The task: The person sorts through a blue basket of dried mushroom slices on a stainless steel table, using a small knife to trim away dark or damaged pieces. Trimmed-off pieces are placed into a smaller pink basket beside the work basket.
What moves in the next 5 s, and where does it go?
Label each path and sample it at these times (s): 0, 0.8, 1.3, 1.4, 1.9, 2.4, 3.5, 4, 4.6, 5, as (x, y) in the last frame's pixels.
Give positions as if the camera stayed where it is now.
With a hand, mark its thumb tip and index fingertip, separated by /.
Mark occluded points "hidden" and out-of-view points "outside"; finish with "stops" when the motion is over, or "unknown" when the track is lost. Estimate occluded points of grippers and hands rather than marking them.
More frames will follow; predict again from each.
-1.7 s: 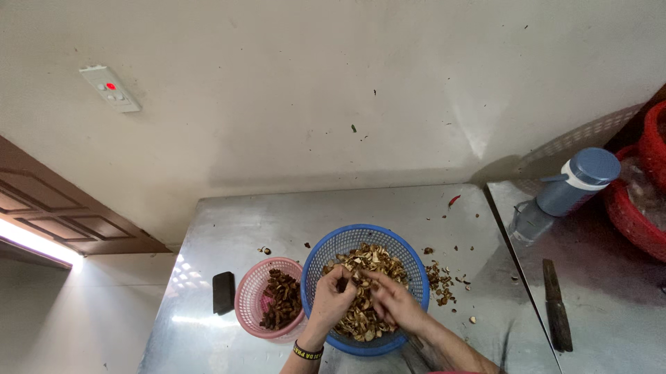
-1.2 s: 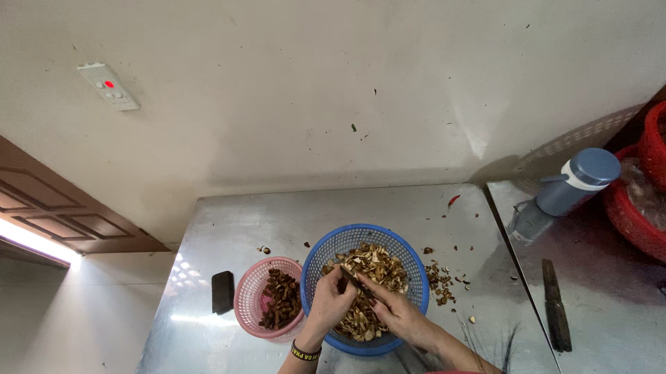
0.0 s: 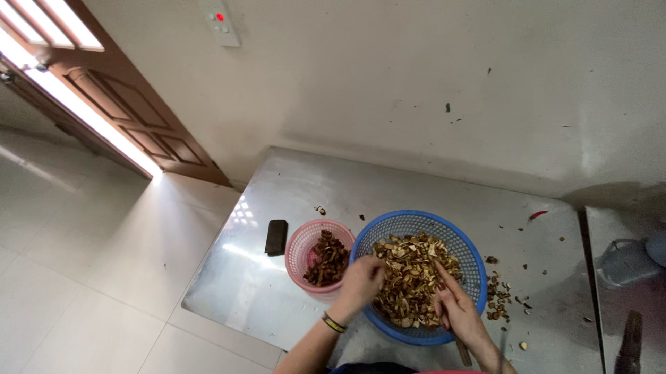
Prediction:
small dark-bladed knife: (452, 312) (447, 320) (449, 320) (439, 319) (466, 298) (455, 307) (435, 309) (437, 308) (435, 300) (437, 300)
brown mushroom piece: hidden hidden (343, 253) (362, 257) (404, 262) (399, 279) (410, 265) (414, 266) (413, 267) (418, 269)
left hand: (383, 266)/(383, 264) (323, 259)/(318, 250) (350, 246)/(351, 250) (366, 246)/(370, 252) (412, 264)/(411, 261) (401, 290)/(403, 279) (413, 268)/(422, 266) (413, 267)/(421, 270) (420, 268)/(423, 267) (421, 271)/(428, 271)
right hand: (443, 287)/(438, 263) (436, 291)/(427, 271) (439, 302)/(431, 275) (430, 302)/(423, 276) (469, 285)/(464, 263) (457, 291)/(449, 271) (428, 304)/(426, 270) (430, 304)/(428, 269) (426, 296)/(429, 267) (430, 295)/(432, 268)

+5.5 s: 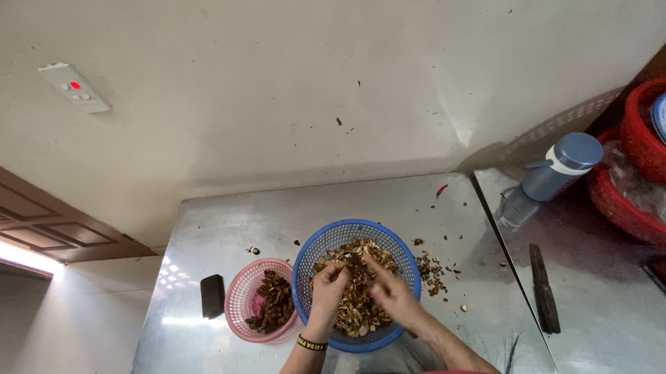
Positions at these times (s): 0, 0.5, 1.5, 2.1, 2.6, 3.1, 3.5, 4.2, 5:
left hand: (348, 267)/(353, 265) (346, 270)/(351, 264) (353, 276)/(350, 278) (348, 273)/(352, 269) (355, 275)/(357, 275) (346, 269)/(351, 268) (351, 273)/(357, 271) (350, 273)/(353, 272) (339, 275)/(340, 265)
right hand: (373, 288)/(369, 258) (377, 283)/(368, 258) (368, 291)/(361, 264) (372, 293)/(360, 262) (368, 289)/(360, 268) (374, 289)/(361, 263) (366, 292)/(358, 269) (371, 296)/(360, 264) (375, 268)/(369, 251)

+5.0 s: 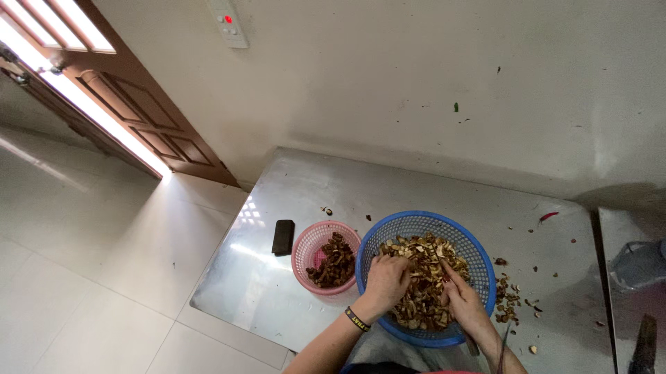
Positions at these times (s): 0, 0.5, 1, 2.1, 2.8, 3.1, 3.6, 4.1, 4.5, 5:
small dark-bladed knife: (455, 305) (458, 294) (443, 311) (463, 319) (460, 307) (448, 302) (453, 301) (441, 298) (443, 292) (441, 298)
brown mushroom piece: hidden hidden (368, 251) (450, 270) (430, 262) (425, 259) (425, 260) (416, 258) stops
left hand: (408, 270)/(411, 260) (318, 259)/(318, 259) (373, 255)/(377, 245) (445, 274)/(451, 268) (428, 263)/(431, 261) (426, 258)/(432, 253) (428, 260)/(432, 259) (421, 257)/(425, 255) (426, 262)/(430, 259) (422, 258)/(428, 254)
right hand: (445, 278)/(443, 258) (455, 275)/(443, 266) (435, 293)/(430, 266) (457, 311)/(464, 278) (457, 289)/(458, 263) (439, 298)/(445, 262) (448, 283)/(442, 260) (433, 294)/(434, 259) (436, 284)/(434, 262) (432, 293)/(434, 257)

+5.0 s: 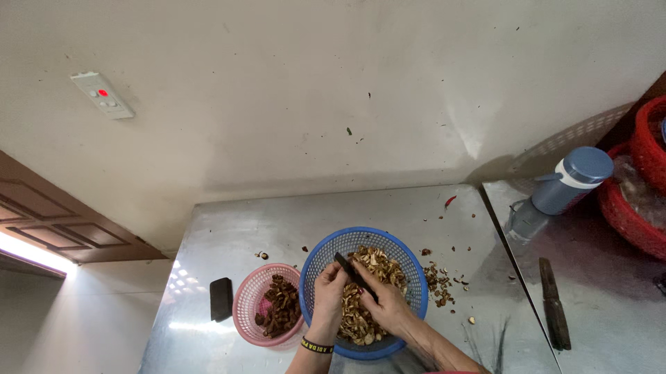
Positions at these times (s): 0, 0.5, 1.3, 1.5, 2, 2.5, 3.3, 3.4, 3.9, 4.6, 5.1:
small dark-bladed knife: (373, 295) (373, 285) (393, 296) (391, 297) (379, 299) (376, 299) (392, 282) (390, 286) (376, 292) (378, 296) (395, 287)
right hand: (364, 294)/(357, 260) (366, 278)/(360, 259) (388, 276)/(380, 288) (387, 279)/(370, 270) (370, 298)/(361, 265) (369, 297)/(358, 268) (385, 273)/(380, 249) (383, 277)/(377, 249) (365, 290)/(360, 266) (367, 293)/(359, 264) (382, 269)/(376, 250)

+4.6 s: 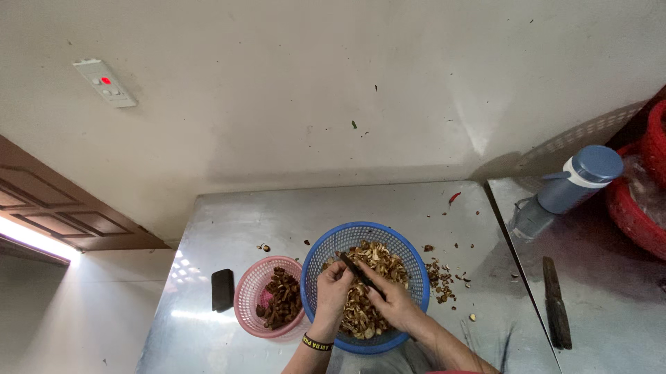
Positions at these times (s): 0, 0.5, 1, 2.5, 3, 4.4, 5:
small dark-bladed knife: (379, 293) (396, 285) (391, 289) (387, 300) (382, 303) (382, 299) (373, 296)
left hand: (351, 266)/(357, 266) (351, 268)/(349, 266) (318, 266)/(317, 262) (351, 274)/(354, 261) (351, 273)/(356, 258) (349, 266)/(351, 259) (347, 262)/(352, 257)
right hand: (368, 290)/(360, 261) (384, 267)/(378, 247) (379, 266)/(372, 246) (385, 287)/(372, 265) (375, 304)/(366, 267) (372, 274)/(365, 257) (364, 292)/(357, 262)

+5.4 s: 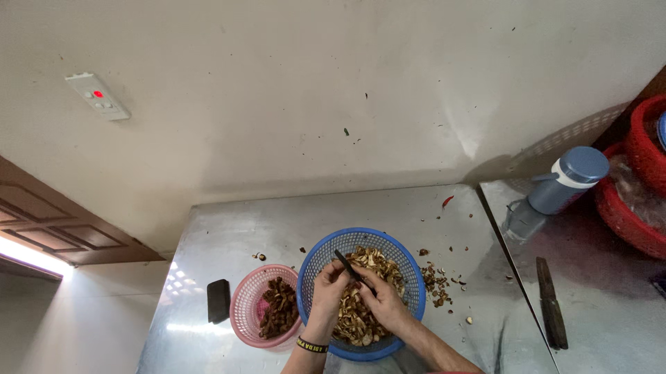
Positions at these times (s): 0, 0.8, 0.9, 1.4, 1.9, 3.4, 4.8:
small dark-bladed knife: (371, 292) (389, 296) (390, 296) (399, 295) (395, 295) (385, 299) (376, 298)
right hand: (360, 285)/(353, 266) (382, 272)/(385, 296) (382, 273)/(385, 294) (390, 271)/(401, 297) (388, 282)/(381, 259) (373, 284)/(364, 264) (367, 297)/(359, 267)

